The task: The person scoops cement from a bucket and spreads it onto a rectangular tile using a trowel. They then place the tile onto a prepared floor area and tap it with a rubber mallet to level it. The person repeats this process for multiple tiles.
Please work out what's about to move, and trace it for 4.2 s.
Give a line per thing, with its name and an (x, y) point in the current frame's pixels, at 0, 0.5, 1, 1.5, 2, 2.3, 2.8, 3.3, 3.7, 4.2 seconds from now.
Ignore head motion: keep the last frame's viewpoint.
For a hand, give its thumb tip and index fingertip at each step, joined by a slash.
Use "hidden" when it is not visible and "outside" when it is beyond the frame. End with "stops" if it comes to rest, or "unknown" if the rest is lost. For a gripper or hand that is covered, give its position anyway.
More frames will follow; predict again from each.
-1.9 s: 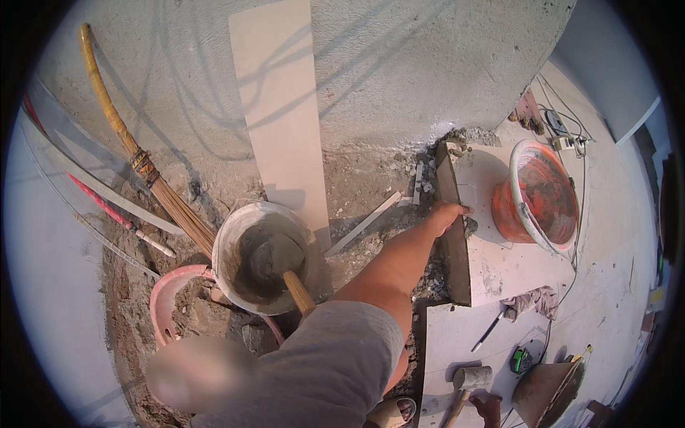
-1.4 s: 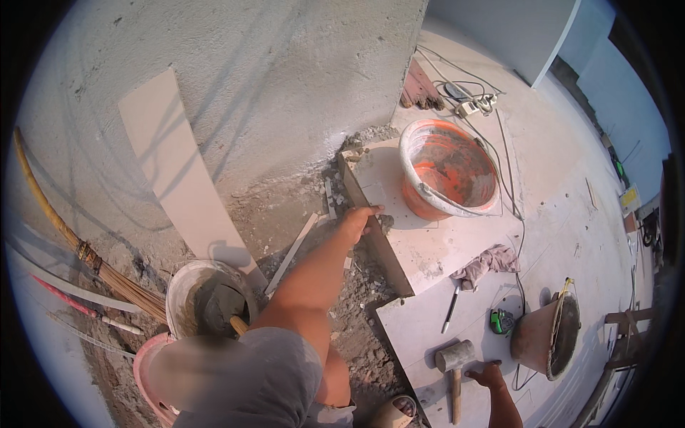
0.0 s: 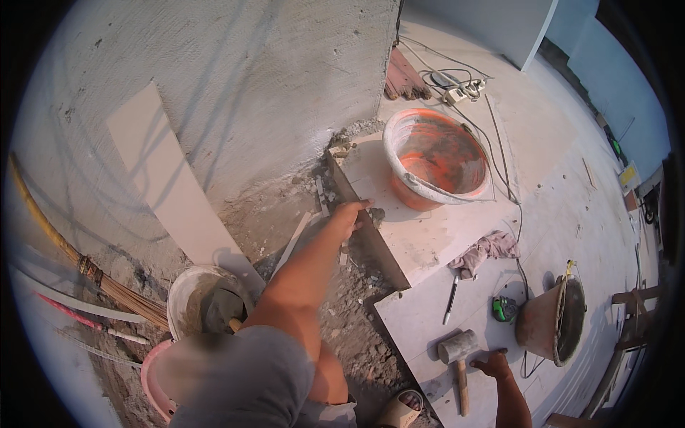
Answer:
left hand: (370, 202)/(366, 201) (373, 202)/(370, 201) (373, 203)/(370, 200) (360, 200)/(356, 201) (345, 188)/(345, 192) (345, 183)/(344, 188) (324, 163)/(330, 169) (316, 156)/(321, 162) (334, 163)/(337, 168) (337, 173)/(338, 176)
right hand: (469, 367)/(481, 357) (471, 367)/(485, 353) (471, 366)/(482, 357) (464, 365)/(484, 361) (457, 362)/(476, 351) (457, 358)/(477, 347) (457, 352)/(480, 340) (489, 420)/(491, 418) outside outside

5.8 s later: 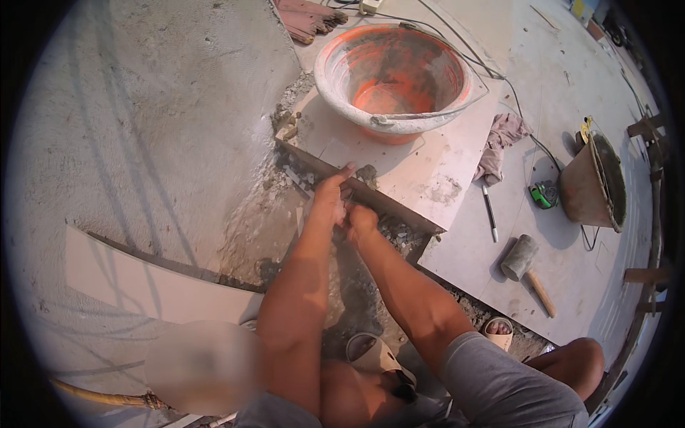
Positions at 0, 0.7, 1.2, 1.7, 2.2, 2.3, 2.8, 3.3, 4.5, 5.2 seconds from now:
rubber mallet with wooden handle: (527, 270) (527, 270) (527, 270) (527, 270) (527, 270) (527, 270) (527, 270) (525, 266) (349, 227) (349, 223)
left hand: (349, 166)/(347, 172) (346, 165)/(345, 171) (345, 166)/(343, 172) (345, 189)/(346, 192) (348, 190)/(348, 189) (346, 191)/(346, 189) (344, 194)/(344, 189) (351, 186)/(350, 184) stops
right hand: (345, 203)/(342, 200) (347, 192)/(341, 189) (345, 193)/(343, 188) (347, 195)/(345, 191) (341, 198)/(340, 195) (341, 197)/(340, 193) (361, 282)/(361, 283) (530, 284)/(537, 273) (360, 246)/(363, 237) (358, 252)/(360, 240)

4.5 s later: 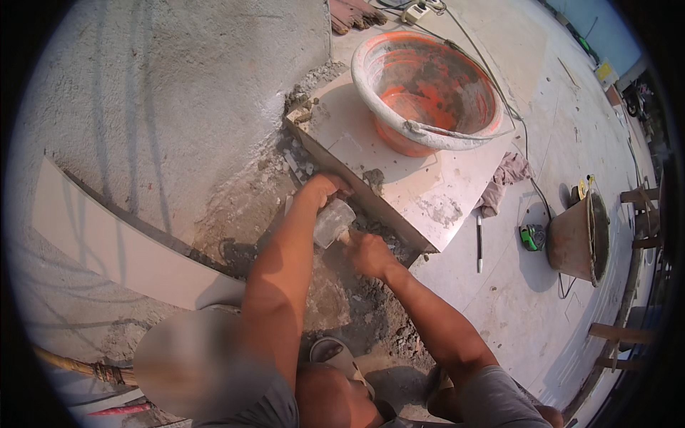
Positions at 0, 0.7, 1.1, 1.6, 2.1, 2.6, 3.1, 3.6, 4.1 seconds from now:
rubber mallet with wooden handle: (340, 230) (342, 226) (331, 244) (343, 227) (325, 261) (338, 303) (349, 309) (356, 309) (346, 312)
left hand: (351, 190)/(353, 187) (351, 188)/(353, 186) (350, 187)/(352, 187) (351, 188)/(354, 186) (351, 187)/(354, 187) (353, 189)/(354, 186) (359, 189)/(359, 189) (313, 180)/(311, 181) (297, 127)/(297, 126)
right hand: (347, 252)/(351, 243) (344, 257)/(348, 246) (340, 265)/(346, 256) (345, 251)/(351, 244) (338, 270)/(343, 261) (352, 318)/(354, 299) (361, 328)/(363, 304) (361, 328)/(371, 310) (355, 326)/(368, 312)

